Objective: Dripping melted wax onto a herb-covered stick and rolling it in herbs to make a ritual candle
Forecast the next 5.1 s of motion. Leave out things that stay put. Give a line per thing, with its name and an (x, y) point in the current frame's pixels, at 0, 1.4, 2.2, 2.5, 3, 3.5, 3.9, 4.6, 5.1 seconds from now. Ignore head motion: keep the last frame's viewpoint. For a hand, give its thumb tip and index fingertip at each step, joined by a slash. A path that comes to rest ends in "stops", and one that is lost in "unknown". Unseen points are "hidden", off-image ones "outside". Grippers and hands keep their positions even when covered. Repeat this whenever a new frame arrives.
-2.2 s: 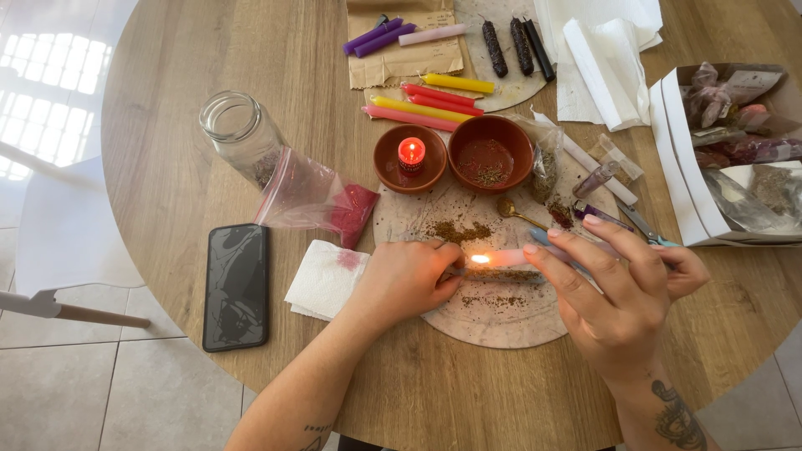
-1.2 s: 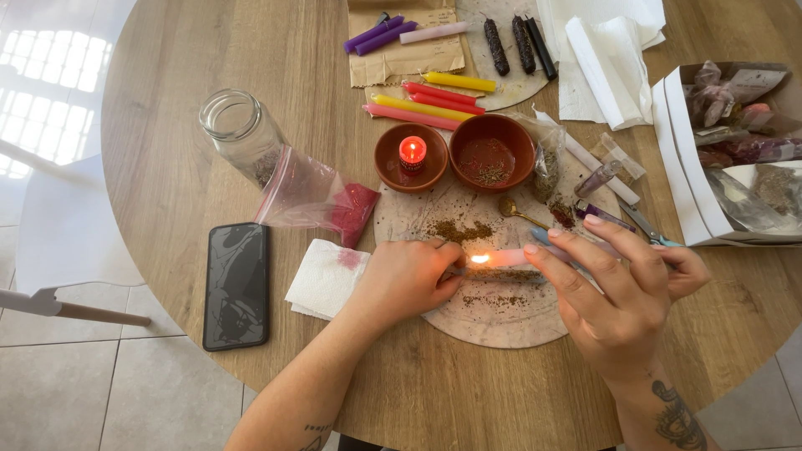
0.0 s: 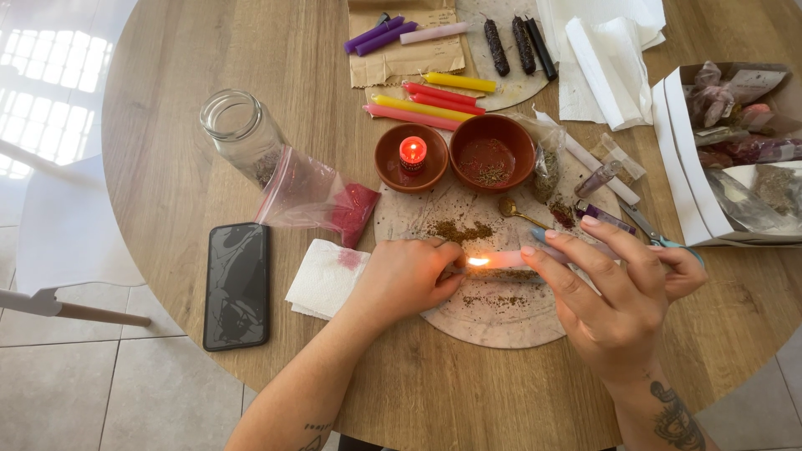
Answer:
pale pink candle: (526, 259) (614, 269) (616, 270) (616, 269) (623, 267) stops
right hand: (568, 242)/(528, 251) (634, 252)/(619, 263) (640, 253)/(622, 268) (640, 253)/(621, 266) (656, 250)/(629, 266) (670, 250)/(635, 268) (663, 250)/(633, 267) stops

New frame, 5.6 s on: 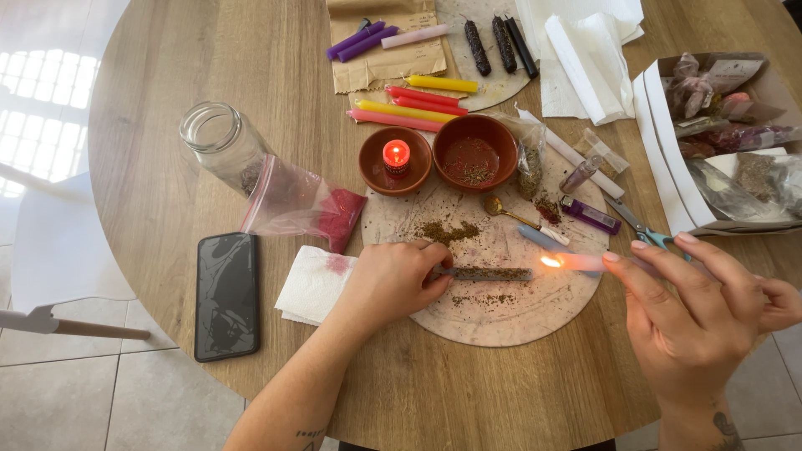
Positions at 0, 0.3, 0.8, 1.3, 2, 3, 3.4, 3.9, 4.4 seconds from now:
pale pink candle: (601, 263) (602, 263) (605, 259) (603, 261) (605, 261) (583, 314) (580, 314) (587, 291) (482, 206)
left hand: (447, 278)/(434, 265) (446, 278)/(434, 266) (446, 277)/(434, 265) (446, 279)/(433, 268) (446, 279)/(432, 268) (442, 282)/(434, 269) (441, 283)/(435, 268) (471, 288)/(463, 260) (500, 231)/(493, 220)
right hand: (634, 242)/(608, 262) (640, 243)/(607, 262) (642, 235)/(612, 256) (646, 240)/(610, 260) (645, 242)/(611, 259) (573, 337)/(585, 285) (582, 343)/(578, 295) (578, 306)/(586, 280) (667, 241)/(662, 232)

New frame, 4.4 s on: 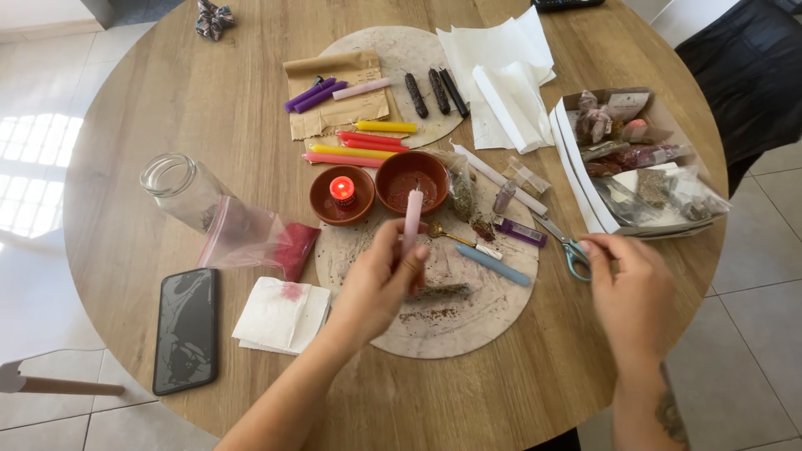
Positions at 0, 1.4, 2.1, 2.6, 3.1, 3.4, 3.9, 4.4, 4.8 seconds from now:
pale pink candle: (411, 229) (486, 251) (480, 251) (476, 250) (436, 262) (413, 277) (432, 292) (516, 301) (491, 272)
teal-handled scissors: (566, 244) (531, 266) (512, 269) (511, 265) (565, 256) (576, 269) stops
left hand: (426, 249)/(424, 241) (479, 241)/(490, 230) (475, 246)/(488, 232) (470, 244)/(485, 231) (441, 266)/(446, 234) (429, 284)/(429, 250) (432, 295)/(415, 234) (394, 300)/(388, 287) (397, 304)/(388, 292)
right hand: (582, 250)/(578, 242) (524, 290)/(530, 247) (510, 294)/(510, 257) (510, 286)/(508, 251) (573, 284)/(575, 255) (586, 293)/(589, 263) (462, 306)/(465, 277) (516, 315)/(526, 284) (473, 300)/(465, 276)

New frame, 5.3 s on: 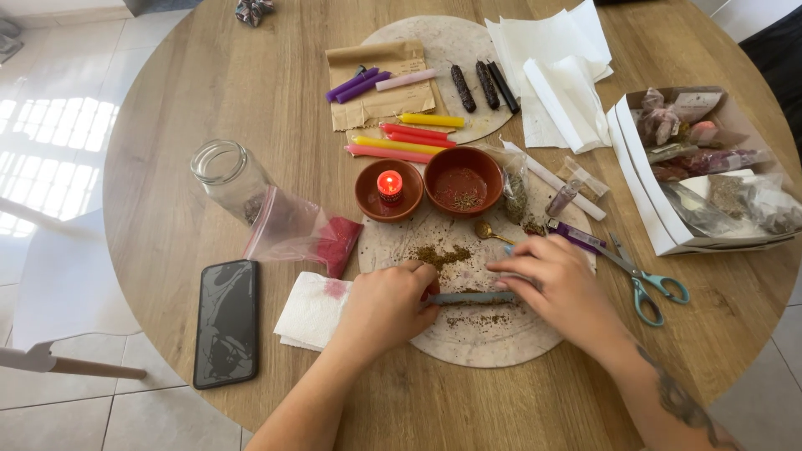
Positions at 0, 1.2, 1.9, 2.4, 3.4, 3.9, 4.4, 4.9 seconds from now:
herb-covered candle stick: (472, 298) (463, 293) (465, 291) (462, 291) (462, 291) (462, 292) (456, 291) (463, 291)
right hand: (496, 280)/(492, 270) (467, 281)/(466, 276) (455, 286)/(451, 278) (458, 285)/(456, 277) (465, 283)/(464, 276) (466, 286)/(468, 278) (454, 288)/(456, 280) (472, 287)/(473, 278)

